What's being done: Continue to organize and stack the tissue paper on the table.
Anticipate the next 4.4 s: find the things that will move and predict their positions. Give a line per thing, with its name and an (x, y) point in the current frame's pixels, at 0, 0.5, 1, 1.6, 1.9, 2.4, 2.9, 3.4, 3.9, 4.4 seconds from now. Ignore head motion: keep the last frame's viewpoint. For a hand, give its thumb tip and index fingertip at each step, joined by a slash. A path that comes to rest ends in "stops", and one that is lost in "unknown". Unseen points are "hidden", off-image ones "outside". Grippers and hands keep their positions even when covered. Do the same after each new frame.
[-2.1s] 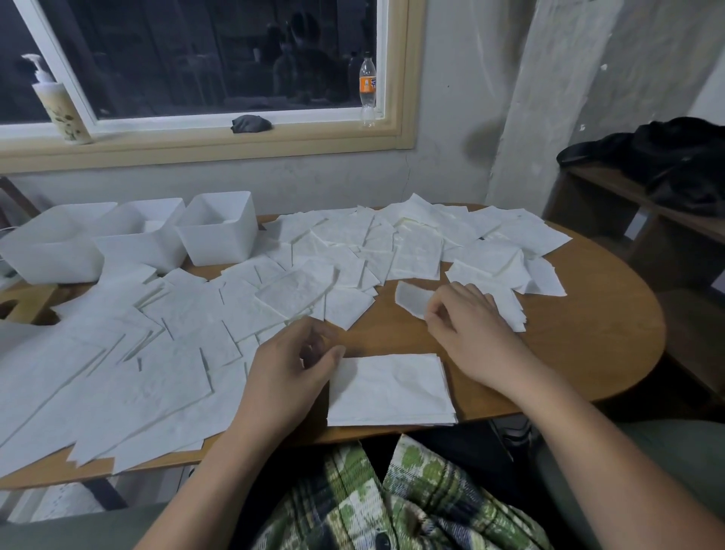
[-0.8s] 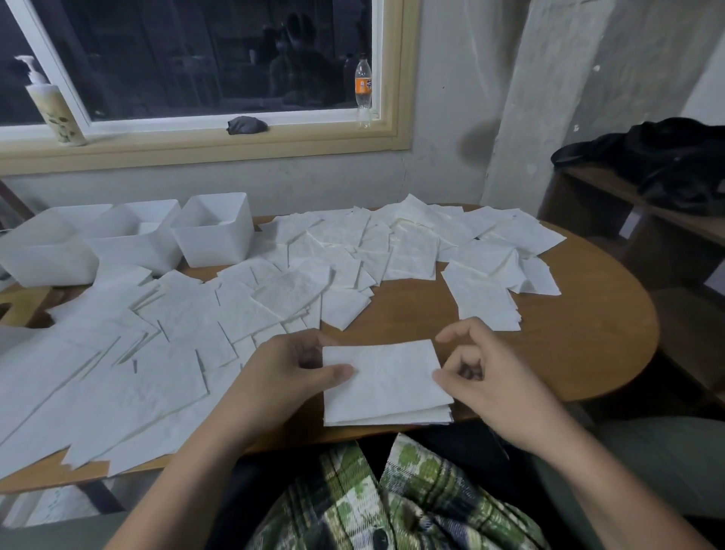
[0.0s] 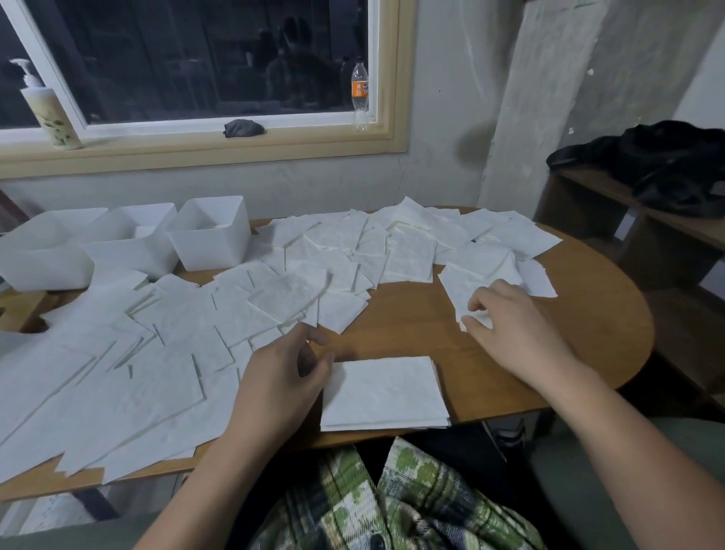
white tissue: (470, 295) (466, 294) (458, 300) (449, 314) (448, 313) (448, 313) (442, 319) (417, 327) (399, 288) (395, 289)
left hand: (328, 355)/(326, 349) (328, 354)/(326, 350) (324, 352)/(325, 350) (325, 353)/(327, 353) (325, 352)/(327, 353) (324, 352)/(326, 354) (353, 330)/(353, 317) (377, 305)/(379, 302) (380, 262)/(386, 266) (372, 252)/(373, 264)
right hand: (466, 318)/(474, 315) (478, 314)/(480, 325) (462, 331)/(466, 335) (448, 352)/(454, 355) (452, 352)/(456, 357) (454, 351)/(466, 361) (455, 329)/(457, 338) (450, 313)/(450, 322) (465, 271)/(457, 280) (439, 296)/(441, 293)

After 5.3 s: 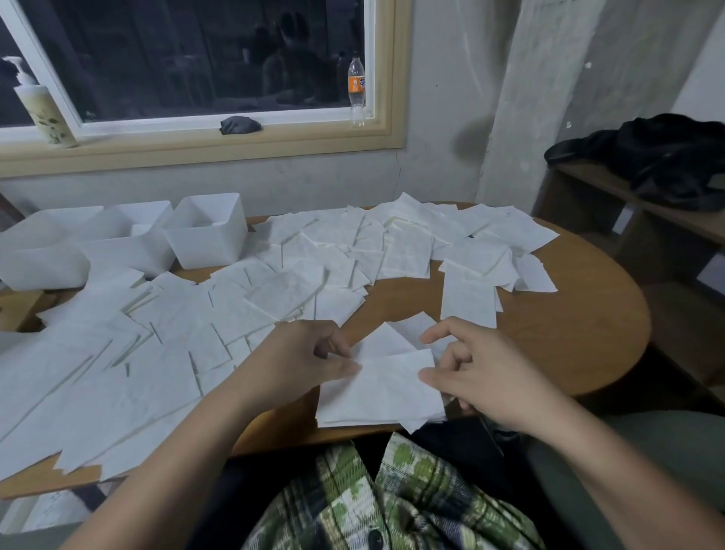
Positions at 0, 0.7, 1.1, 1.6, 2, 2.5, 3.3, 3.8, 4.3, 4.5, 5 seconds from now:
stack of white tissues: (376, 408) (376, 408) (376, 408) (376, 408) (376, 408) (376, 408) (383, 391) (385, 401) (382, 373) (377, 361) (376, 357)
white tissue: (381, 387) (393, 389) (397, 387) (382, 391) (382, 391) hidden hidden hidden hidden hidden hidden
white tissue: (397, 340) (426, 348) (447, 349) (455, 312) (427, 329) (393, 374) (382, 389) hidden hidden hidden hidden
left hand: (358, 362)/(343, 359) (376, 386)/(375, 384) (375, 385)/(372, 384) (395, 325)/(386, 291) (377, 313)/(375, 321) (359, 341)/(356, 350) (359, 365)/(349, 358) (365, 384)/(349, 373) (365, 352)/(359, 336) (357, 345)/(350, 330) (345, 314)/(345, 319)
right hand: (423, 370)/(424, 344) (467, 387)/(452, 376) (498, 331)/(494, 333) (498, 296)/(489, 294) (482, 300)/(460, 310) (432, 356)/(433, 325) (439, 382)/(439, 370) (433, 400)/(440, 364) (412, 390)/(417, 347) (412, 360)/(413, 343) (403, 308)/(401, 326)

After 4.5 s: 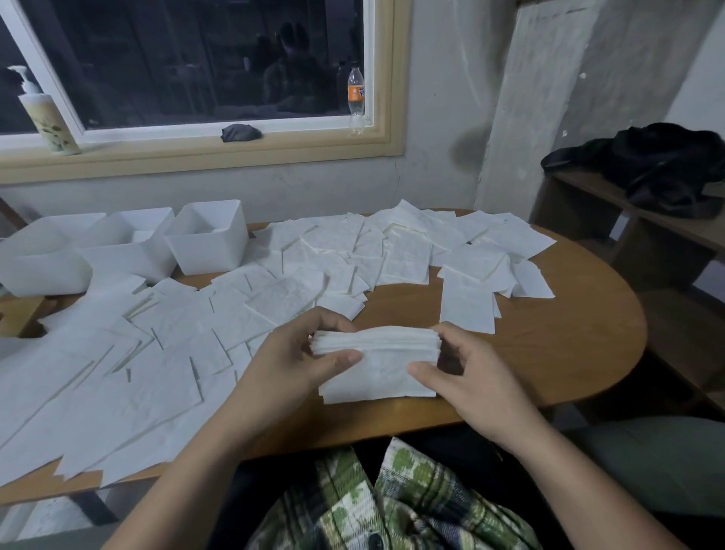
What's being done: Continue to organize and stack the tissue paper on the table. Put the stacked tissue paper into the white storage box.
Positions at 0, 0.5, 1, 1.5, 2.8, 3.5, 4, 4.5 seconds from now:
stack of white tissues: (377, 365) (378, 362) (379, 349) (377, 352) (263, 235) (193, 206) (206, 222) (207, 224)
left hand: (358, 350)/(350, 336) (346, 320)/(345, 325) (328, 308)/(344, 315) (334, 301)/(352, 316) (233, 241)/(224, 243) (161, 206)/(163, 213) (186, 226)/(180, 222) (180, 218)/(181, 214)
right hand: (412, 365)/(413, 349) (402, 314)/(401, 332) (420, 306)/(405, 318) (410, 306)/(400, 311) (283, 209)/(291, 210) (191, 184)/(200, 183) (201, 209)/(206, 205) (207, 206)/(202, 202)

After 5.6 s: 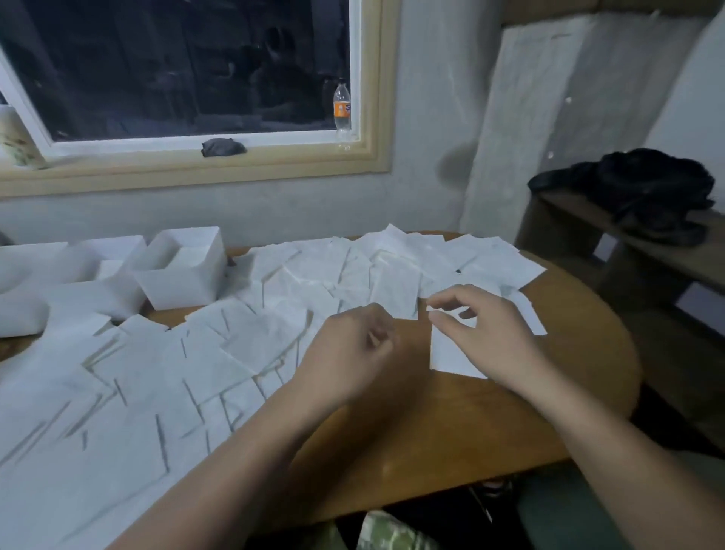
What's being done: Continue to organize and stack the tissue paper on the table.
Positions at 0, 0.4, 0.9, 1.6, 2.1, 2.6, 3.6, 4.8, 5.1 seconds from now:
white tissue: (453, 346) (459, 348) (449, 393) (440, 432) (446, 455) (432, 473) stops
white tissue: hidden (487, 346) (487, 346) (469, 348) (479, 365) (439, 394) (414, 432) stops
white tissue: hidden hidden hidden hidden hidden hidden (497, 336) (489, 336) (482, 352)
left hand: (394, 334)/(397, 330) (427, 411)/(421, 400) (423, 426)/(423, 403) (421, 432)/(414, 427) (421, 429)/(409, 436) (390, 390)/(367, 357) (371, 401)/(359, 389) (367, 407)/(360, 390) (366, 407)/(363, 393)
right hand: (433, 313)/(426, 307) (472, 383)/(468, 373) (461, 441)/(453, 437) (472, 369)/(467, 349) (477, 372)/(481, 381) (485, 381)/(483, 386) (454, 418)/(458, 384) (475, 352)/(474, 337) (477, 389)/(472, 382)

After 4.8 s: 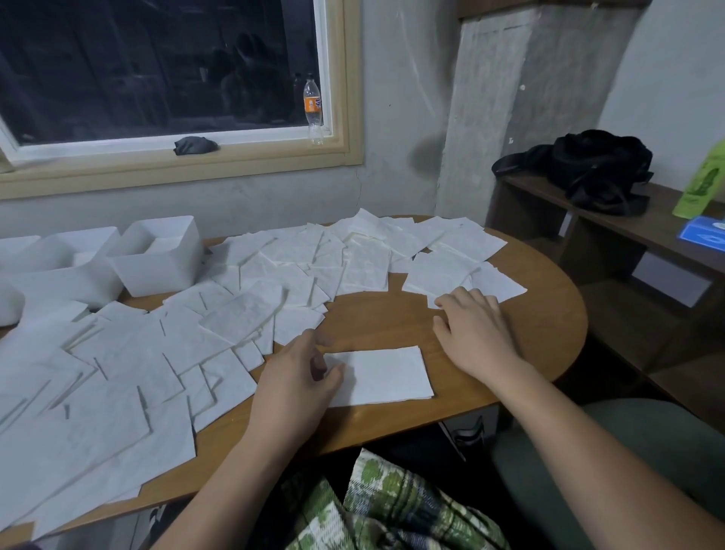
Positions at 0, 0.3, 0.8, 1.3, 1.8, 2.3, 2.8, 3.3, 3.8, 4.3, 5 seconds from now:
white tissue: (449, 295) (440, 305) (434, 321) (424, 317) (411, 322) (414, 320) (421, 307) (402, 312) (376, 368) (375, 375) (385, 386)
white tissue: hidden (438, 333) (445, 352) (445, 352) (445, 352) (445, 352) (445, 352) (445, 352) (445, 352) (445, 352) (453, 350)
left hand: (339, 363)/(331, 348) (338, 363)/(333, 349) (338, 363)/(336, 353) (339, 357)/(335, 356) (376, 334)/(373, 307) (398, 317)/(402, 313) (400, 294)/(397, 296) (366, 320)/(364, 327) (339, 347)/(323, 355) (339, 359)/(328, 352) (347, 369)/(347, 360)
right hand: (439, 313)/(439, 301) (440, 342)/(436, 338) (432, 337)/(437, 332) (433, 321)/(438, 332) (427, 324)/(427, 333) (433, 323)/(432, 328) (418, 305)/(421, 303) (443, 286)/(443, 290) (415, 356)/(423, 343) (417, 359)/(420, 348) (463, 403)/(461, 379)

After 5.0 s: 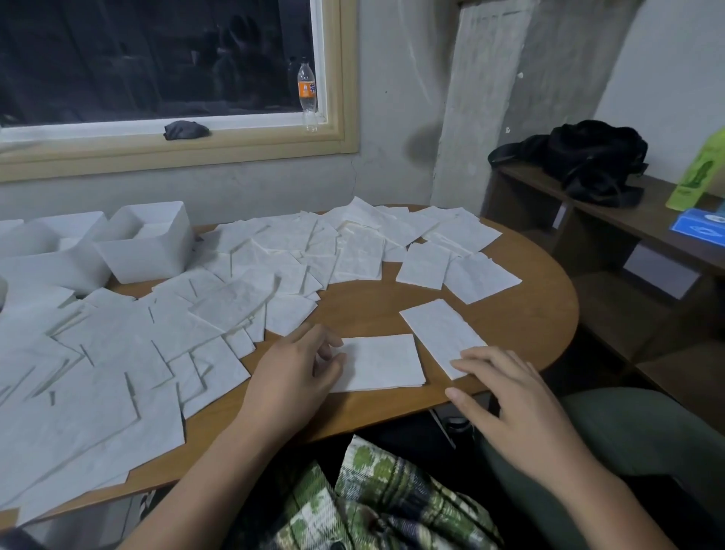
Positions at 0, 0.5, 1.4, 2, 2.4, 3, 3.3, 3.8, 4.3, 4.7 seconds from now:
white tissue: (445, 337) (456, 353) (371, 352) (364, 359) stops
white tissue: (424, 265) (424, 265) (424, 265) (424, 265) (424, 265) (426, 276) (423, 304) (422, 310) (417, 307) (409, 303)
white tissue: (480, 277) (480, 277) (480, 277) (480, 277) (480, 277) (483, 290) (484, 324) (482, 327) (507, 336) (507, 336)
left hand: (339, 357)/(339, 348) (338, 358)/(339, 350) (339, 346)/(335, 330) (325, 343)/(315, 342) (325, 352)/(311, 334) (322, 345)/(313, 333) (322, 345)/(314, 337) (323, 344)/(316, 341) (322, 345)/(317, 345) (325, 344)/(318, 332)
right hand: (454, 391)/(453, 367) (483, 396)/(478, 391) (420, 345)/(421, 352) (402, 345)/(413, 324) (418, 332)/(426, 323) (465, 324)/(468, 311) (466, 371)/(467, 361) (457, 358)/(456, 346) (425, 329)/(429, 334) (426, 311)/(425, 316)

